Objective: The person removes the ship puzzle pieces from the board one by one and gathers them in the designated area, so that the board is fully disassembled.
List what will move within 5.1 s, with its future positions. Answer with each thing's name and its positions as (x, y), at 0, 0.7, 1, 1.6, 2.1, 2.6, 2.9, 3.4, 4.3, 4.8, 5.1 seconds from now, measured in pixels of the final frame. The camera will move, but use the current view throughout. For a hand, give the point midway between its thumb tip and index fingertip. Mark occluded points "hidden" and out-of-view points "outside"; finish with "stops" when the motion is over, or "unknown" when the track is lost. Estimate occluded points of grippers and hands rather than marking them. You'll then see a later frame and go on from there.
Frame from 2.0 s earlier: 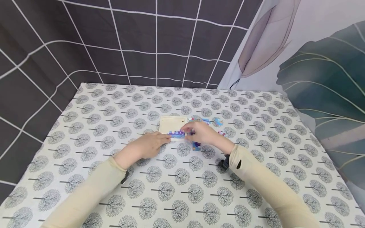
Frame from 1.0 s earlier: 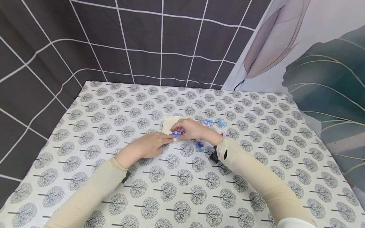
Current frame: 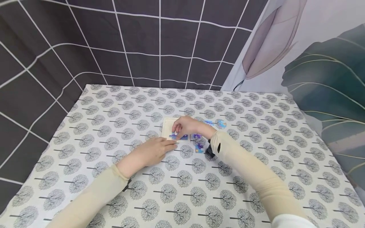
blue and purple edge puzzle piece: (174, 136) (174, 136) (174, 136) (174, 136) (175, 137) (174, 136) (175, 134) (180, 134) (198, 141) (207, 144) (213, 146)
right hand: (177, 137) (178, 136) (178, 136) (176, 137) (177, 137) (176, 137) (177, 136) (183, 135) (199, 143) (209, 145) (215, 147)

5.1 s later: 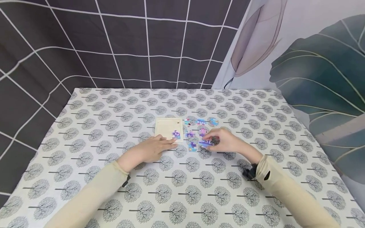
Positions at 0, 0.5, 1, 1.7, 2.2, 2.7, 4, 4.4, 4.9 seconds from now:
right hand: (207, 145) (210, 147) (209, 149) (208, 149) (207, 145) (202, 138) (181, 131) (177, 135) (177, 136)

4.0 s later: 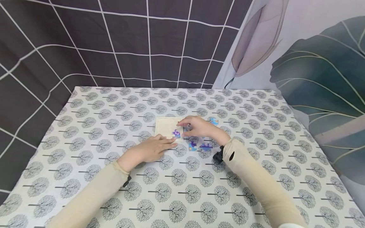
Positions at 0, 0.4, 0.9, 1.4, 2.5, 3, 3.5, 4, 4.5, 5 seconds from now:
purple and blue corner puzzle piece: (177, 134) (175, 134) (176, 133) (176, 133) (179, 134) (181, 133) (193, 132) (204, 134) (214, 138) (221, 142)
right hand: (182, 131) (178, 134) (177, 135) (178, 135) (180, 136) (183, 135) (196, 134) (206, 137) (216, 140) (223, 144)

